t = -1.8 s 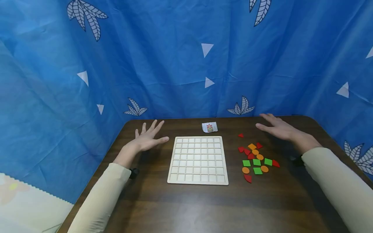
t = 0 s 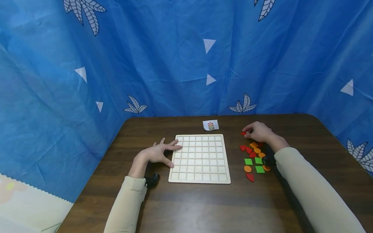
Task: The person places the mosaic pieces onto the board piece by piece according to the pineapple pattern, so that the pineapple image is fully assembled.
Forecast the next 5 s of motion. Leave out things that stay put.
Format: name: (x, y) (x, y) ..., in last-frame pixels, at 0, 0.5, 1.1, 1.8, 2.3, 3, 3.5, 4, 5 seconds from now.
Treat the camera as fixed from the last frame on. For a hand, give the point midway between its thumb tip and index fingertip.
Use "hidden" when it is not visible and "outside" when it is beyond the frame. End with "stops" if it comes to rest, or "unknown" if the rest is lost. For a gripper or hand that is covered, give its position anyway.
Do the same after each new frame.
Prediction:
red triangle tile: (244, 133) (243, 134) (239, 132) (206, 136) (201, 143) stops
right hand: (245, 134) (245, 134) (240, 133) (206, 139) (200, 145) (200, 145) (213, 146) (231, 146) (262, 143)

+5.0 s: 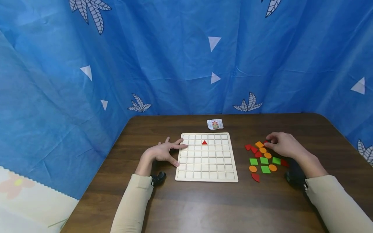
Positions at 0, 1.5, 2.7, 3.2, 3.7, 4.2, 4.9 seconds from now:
red quarter-circle tile: (266, 142) (261, 138) (202, 138) (198, 146) stops
right hand: (268, 143) (263, 141) (203, 141) (200, 149) (200, 150) (207, 148) (241, 135)

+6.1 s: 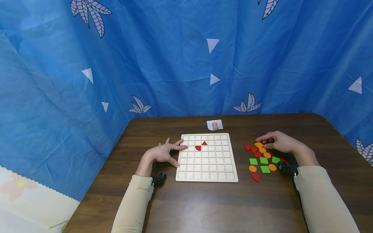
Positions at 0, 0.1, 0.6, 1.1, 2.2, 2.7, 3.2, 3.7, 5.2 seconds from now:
orange square tile: (259, 145) (259, 145) (253, 137) (239, 133) (210, 143) (205, 146) stops
right hand: (262, 144) (262, 145) (256, 140) (242, 135) (212, 144) (207, 147) (207, 149) (207, 150) (256, 156)

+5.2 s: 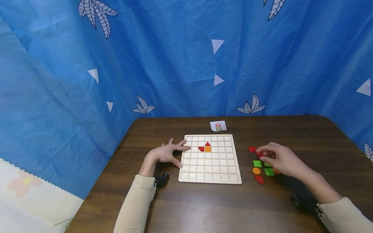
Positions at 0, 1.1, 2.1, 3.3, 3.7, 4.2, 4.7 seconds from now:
red quarter-circle tile: (289, 165) (289, 165) (291, 169) (284, 168) (267, 158) (245, 151) (222, 146)
right hand: (260, 158) (291, 168) (291, 172) (284, 172) (268, 162) (245, 154) (222, 149)

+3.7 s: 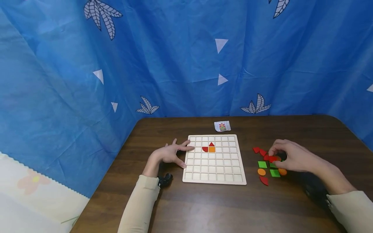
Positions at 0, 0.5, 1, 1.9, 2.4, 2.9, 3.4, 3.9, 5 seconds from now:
red quarter-circle tile: (272, 159) (249, 151) (226, 147) (218, 149) stops
right hand: (273, 163) (249, 154) (226, 150) (218, 151) (220, 149) (237, 152) (260, 154) (270, 158) (269, 163)

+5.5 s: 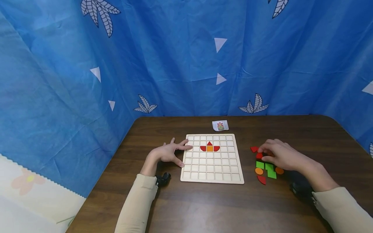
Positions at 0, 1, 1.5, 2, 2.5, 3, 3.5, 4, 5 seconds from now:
red quarter-circle tile: (259, 156) (222, 151) (208, 152) (203, 154) stops
right hand: (261, 159) (224, 154) (209, 155) (205, 156) (204, 156) (204, 156) (205, 156) (214, 157) (257, 156)

